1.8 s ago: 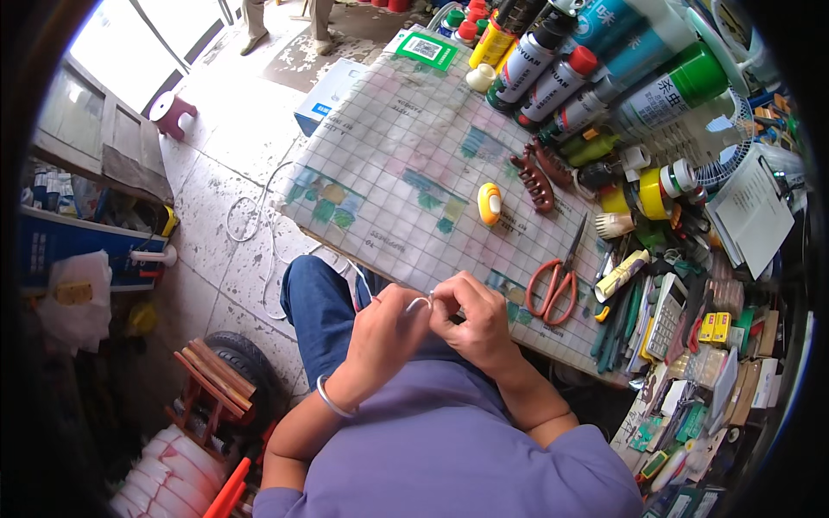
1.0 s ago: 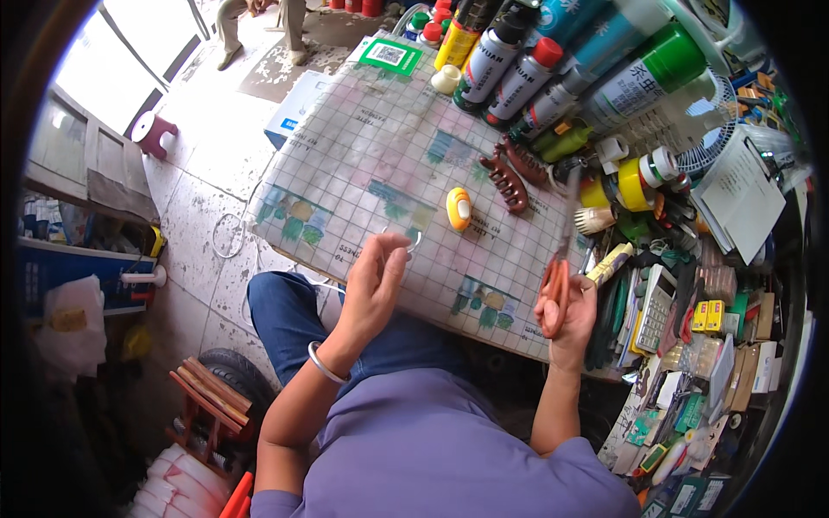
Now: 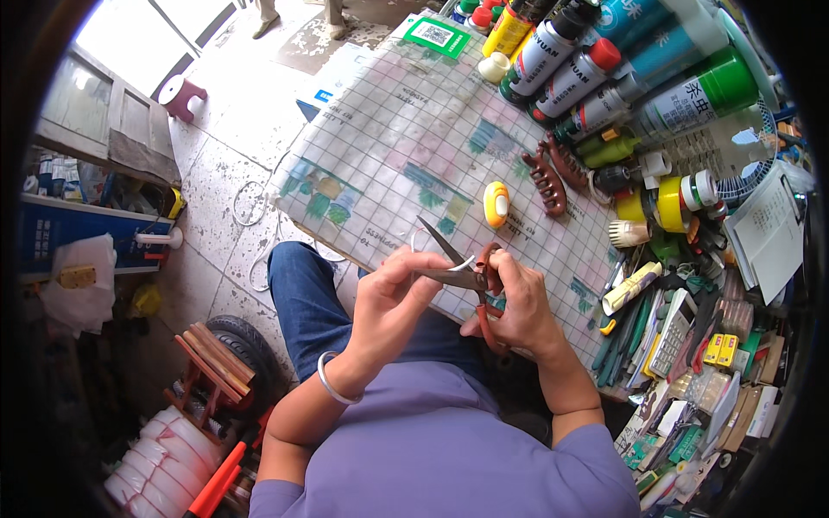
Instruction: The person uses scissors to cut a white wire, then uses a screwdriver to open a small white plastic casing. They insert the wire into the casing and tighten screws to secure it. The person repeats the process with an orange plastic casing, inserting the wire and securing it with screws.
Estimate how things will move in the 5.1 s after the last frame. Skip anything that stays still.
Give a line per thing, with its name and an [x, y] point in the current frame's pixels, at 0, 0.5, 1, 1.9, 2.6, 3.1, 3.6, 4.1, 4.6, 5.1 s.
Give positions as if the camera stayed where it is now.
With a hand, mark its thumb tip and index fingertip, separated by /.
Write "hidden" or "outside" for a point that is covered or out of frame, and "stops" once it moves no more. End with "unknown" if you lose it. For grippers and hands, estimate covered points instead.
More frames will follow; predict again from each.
white electrical wire: [457, 267] [457, 265] [458, 275] [453, 284] [435, 268] [441, 296] [445, 293] [439, 309] [443, 303] [446, 308]
red-handled scissors: [477, 280] [478, 281] [477, 287] [474, 306] [511, 262] [556, 261] stops
left hand: [438, 282]/[444, 268] [441, 279]/[445, 265] [440, 290]/[446, 275] [446, 292]/[448, 297] [423, 264]/[442, 248] [430, 277]/[418, 216] [436, 301]/[433, 292] [426, 286]/[423, 279] [433, 304]/[428, 297] [439, 307]/[432, 297]
right hand: [456, 318]/[484, 265] [448, 318]/[491, 270] [450, 325]/[487, 274] [471, 338]/[463, 312] [516, 295]/[506, 292] [557, 279]/[574, 260] [458, 288]/[452, 278] [458, 303]/[438, 260] [453, 288]/[460, 280] [449, 300]/[450, 292]

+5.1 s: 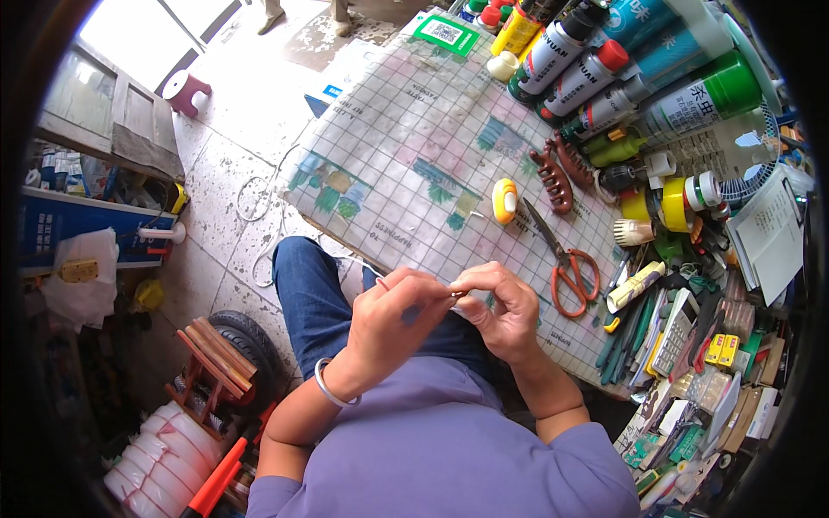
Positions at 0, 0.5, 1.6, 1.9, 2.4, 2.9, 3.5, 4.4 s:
white electrical wire: [456, 303] [467, 308] [477, 314] [477, 315] [421, 296] [410, 299] stops
left hand: [448, 301]/[442, 292] [438, 293]/[442, 274] [435, 320]/[430, 313] [430, 304]/[430, 300] [401, 269]/[401, 241] [402, 277]/[410, 266] [402, 301]/[412, 284] [386, 285]/[401, 269]
right hand: [459, 295]/[460, 287] [432, 314]/[432, 278] [441, 320]/[432, 323] [443, 317]/[433, 315] [445, 293]/[446, 289] [430, 303]/[435, 295] [427, 308]/[431, 303] [429, 313]/[431, 306]

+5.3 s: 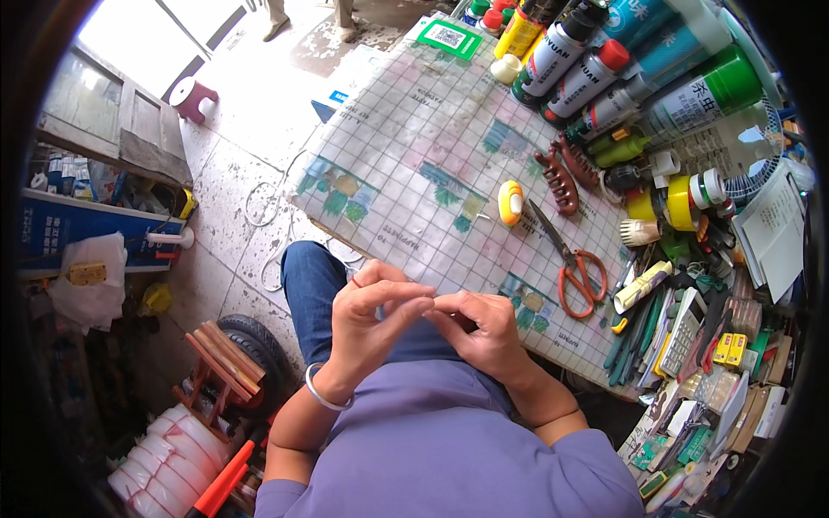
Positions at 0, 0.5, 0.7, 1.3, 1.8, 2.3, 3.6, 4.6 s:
white electrical wire: [425, 308] [417, 283] [379, 263] [394, 285] [392, 290] [412, 241] [393, 284] [415, 265]
red-handled scissors: [569, 259] [569, 259] [569, 259] [569, 259] [569, 259] [578, 265] [586, 271] [586, 271]
oval white and orange switch casing: [510, 202] [510, 202] [509, 200] [484, 267] [478, 274] [448, 248] [441, 282] [438, 258]
green and yellow screwdriver: hidden hidden hidden hidden hidden hidden [647, 315] [552, 228]
left hand: [428, 305]/[426, 289] [446, 315]/[441, 296] [402, 264]/[415, 308] [472, 303]/[460, 243] [470, 302]/[460, 252] [448, 265]/[439, 233] [443, 311]/[430, 256] [437, 279]/[431, 242]
right hand: [430, 314]/[435, 306] [436, 276]/[443, 257] [489, 210]/[515, 178] [500, 285]/[510, 232] [492, 298]/[513, 249] [550, 294]/[568, 274] [649, 330]/[678, 308] [596, 233]/[609, 184]

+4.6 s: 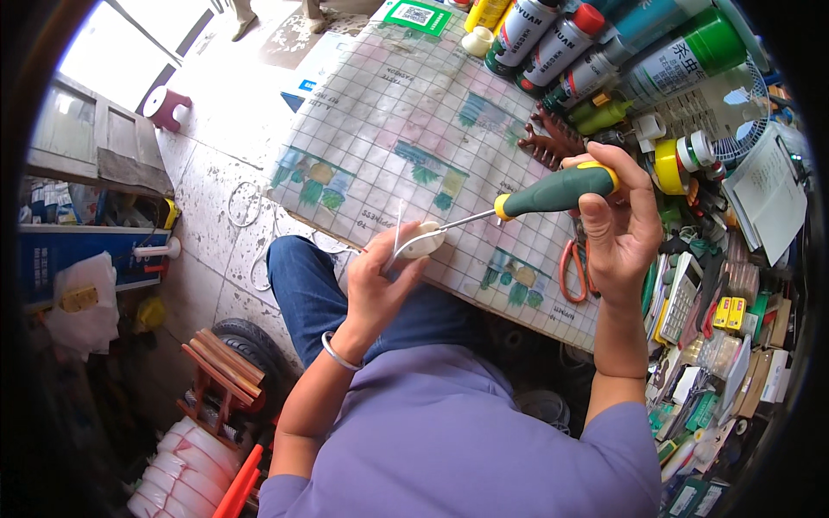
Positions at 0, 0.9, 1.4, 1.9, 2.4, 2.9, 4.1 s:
white electrical wire: [399, 249] [399, 247] [397, 246] [363, 249] [363, 231] [370, 220] [367, 219]
oval white and orange switch casing: [422, 240] [423, 238] [420, 238] [399, 248] [403, 241] [404, 233] [402, 233]
green and yellow screwdriver: [538, 198] [523, 183] [526, 188] [559, 211] [535, 306] [523, 275] [528, 239]
left hand: [423, 262]/[414, 223] [422, 260]/[415, 224] [420, 255]/[412, 222] [382, 242]/[395, 231] [374, 223]/[409, 211] [382, 211]/[413, 205] [377, 209]/[409, 206]
right hand: [584, 200]/[594, 149] [539, 189]/[569, 134] [541, 194]/[561, 157] [606, 199]/[599, 170] [535, 361]/[588, 292] [531, 324]/[560, 267] [556, 264]/[569, 198]

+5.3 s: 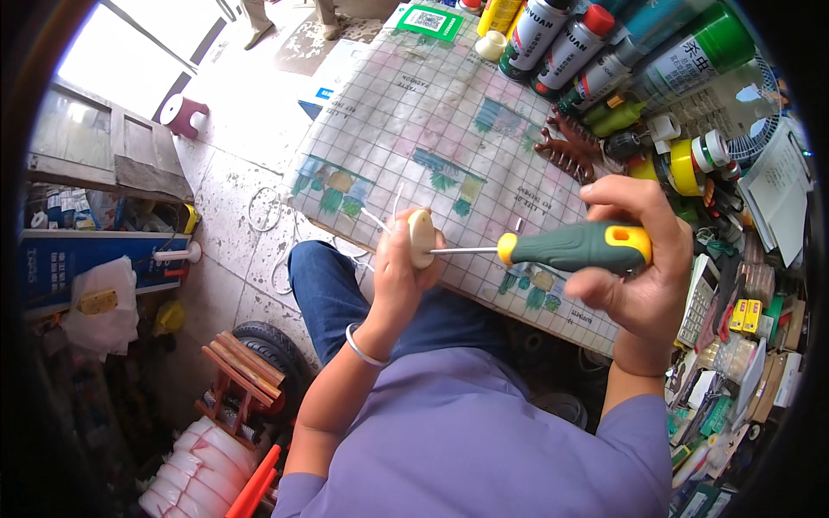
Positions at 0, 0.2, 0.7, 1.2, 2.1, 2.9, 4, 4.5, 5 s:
white electrical wire: [386, 227] [384, 222] [381, 223] [400, 196] [390, 205] [388, 206] [394, 202] [400, 197] [399, 197]
oval white and orange switch casing: [421, 238] [420, 236] [416, 241] [432, 218] [409, 241] [411, 239] [417, 239] stops
green and yellow screwdriver: [547, 247] [539, 247] [566, 200] [578, 183] [552, 210] [543, 248] [533, 232] [529, 205] [530, 213]
left hand: [396, 217]/[428, 211] [393, 216]/[426, 211] [389, 215]/[429, 214] [413, 189]/[450, 188] [383, 209]/[422, 213] [383, 208]/[421, 213] [389, 207]/[426, 212] stops
right hand: [548, 307]/[588, 200] [547, 314]/[591, 197] [607, 212]/[622, 169] [612, 178]/[619, 156] [585, 222]/[602, 183] [537, 306]/[596, 233] [550, 285]/[566, 240] [544, 244]/[563, 193] [557, 241]/[582, 172]

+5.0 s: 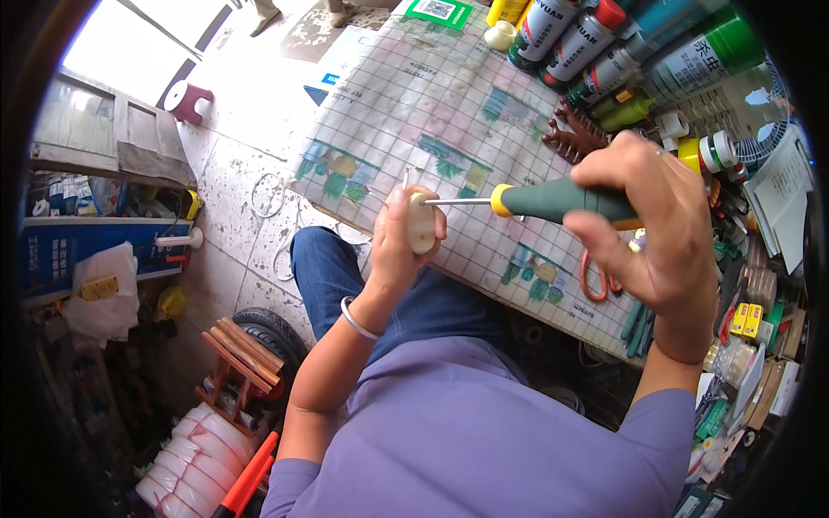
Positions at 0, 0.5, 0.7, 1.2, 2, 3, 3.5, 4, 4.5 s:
white electrical wire: [404, 183] [405, 183] [403, 182] [406, 182] [406, 184] [406, 185] [404, 184] [398, 182] [405, 214]
oval white and orange switch casing: [421, 223] [422, 224] [421, 223] [422, 225] [423, 224] [421, 225] [421, 224] [416, 218] [435, 213]
green and yellow screwdriver: [538, 201] [519, 210] [511, 212] [529, 211] [521, 208] [527, 205] [531, 201] [545, 172] [556, 165]
left hand: [399, 188]/[435, 197] [394, 188]/[436, 198] [394, 187]/[435, 197] [398, 190]/[436, 200] [398, 190]/[435, 200] [397, 190]/[433, 200] [396, 190]/[432, 200] [386, 187]/[429, 190] [427, 207]/[443, 199]
right hand: [564, 230]/[591, 161] [553, 241]/[575, 173] [543, 280]/[574, 175] [548, 250]/[580, 138] [569, 228]/[581, 153] [571, 243]/[585, 146] [584, 223]/[595, 167] [549, 198]/[573, 187] [456, 204]/[452, 188]

